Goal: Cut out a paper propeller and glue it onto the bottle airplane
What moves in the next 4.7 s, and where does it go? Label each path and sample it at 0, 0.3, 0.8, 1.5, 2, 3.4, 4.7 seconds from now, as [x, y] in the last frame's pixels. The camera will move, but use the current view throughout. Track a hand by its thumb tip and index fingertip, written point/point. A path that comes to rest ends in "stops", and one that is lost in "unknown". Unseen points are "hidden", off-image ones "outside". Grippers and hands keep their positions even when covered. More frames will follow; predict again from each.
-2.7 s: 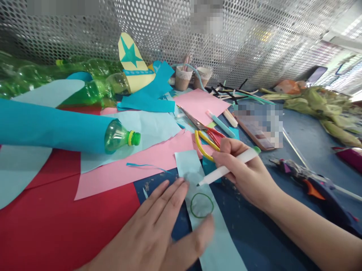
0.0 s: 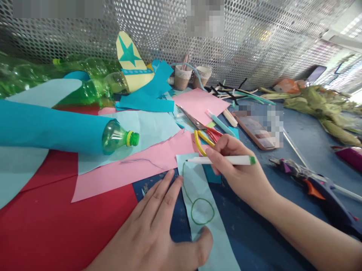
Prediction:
white marker with green end: [221, 160] [220, 162] [223, 159] [227, 159] [229, 159] [232, 173] [243, 160]
light blue paper strip with propeller outline: [204, 216] [204, 216] [204, 216] [204, 216] [204, 216] [204, 216] [191, 229]
left hand: [187, 226]/[182, 178] [183, 226]/[180, 179] [186, 227]/[185, 181] [186, 226]/[189, 188] [188, 228]/[184, 181] [188, 234]/[199, 207] outside
right hand: [205, 148]/[220, 159] [203, 151]/[217, 163] [206, 148]/[222, 160] [211, 147]/[227, 158] [212, 149]/[229, 158] [216, 166]/[236, 173] [217, 146]/[212, 154]

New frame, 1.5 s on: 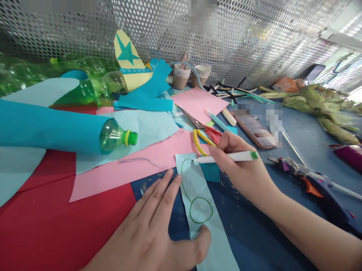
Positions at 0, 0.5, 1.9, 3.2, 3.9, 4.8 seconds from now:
white marker with green end: [225, 157] [227, 157] [230, 172] [241, 158] [239, 150] [242, 161]
light blue paper strip with propeller outline: [203, 215] [203, 215] [202, 215] [189, 227] [167, 228] [192, 209]
left hand: [184, 225]/[187, 187] [186, 227]/[183, 180] [187, 233]/[198, 206] outside/[232, 270] [142, 220]/[172, 206] [175, 218]/[187, 213]
right hand: [209, 146]/[225, 157] [210, 147]/[227, 157] [214, 165]/[233, 171] [214, 145]/[210, 153] [213, 142]/[215, 148] [226, 148]/[210, 154]

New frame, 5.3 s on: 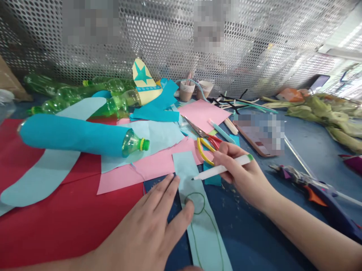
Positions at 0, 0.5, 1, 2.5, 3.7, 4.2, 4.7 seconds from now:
white marker with green end: [222, 168] [216, 185] [214, 186] [207, 177] [208, 169] [213, 168] [221, 170]
light blue paper strip with propeller outline: [197, 205] [204, 216] stops
left hand: outside/[193, 203] [192, 259]/[195, 214] [182, 227]/[199, 211] [182, 228]/[196, 210] [183, 225]/[197, 209] [179, 226]/[186, 203] [178, 228]/[206, 223]
right hand: [211, 151]/[224, 165] [198, 175]/[218, 182] [197, 173]/[213, 184] [195, 168]/[208, 178] [198, 162]/[208, 170] [202, 160]/[215, 170] [210, 160]/[222, 171]

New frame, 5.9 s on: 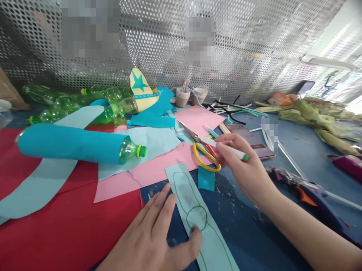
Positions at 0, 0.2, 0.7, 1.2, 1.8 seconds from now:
white marker with green end: [224, 148] [208, 150] [213, 144] [216, 141] hidden
light blue paper strip with propeller outline: [197, 219] [194, 211] [195, 211] [185, 211] [185, 204]
left hand: [187, 261]/[199, 229] outside/[195, 214] [179, 187]/[176, 162] [168, 181]/[178, 162] [175, 171]/[176, 162]
right hand: [217, 142]/[217, 143] [207, 151]/[203, 147] [214, 147]/[209, 141] [217, 143]/[214, 137] [201, 156]/[210, 155]

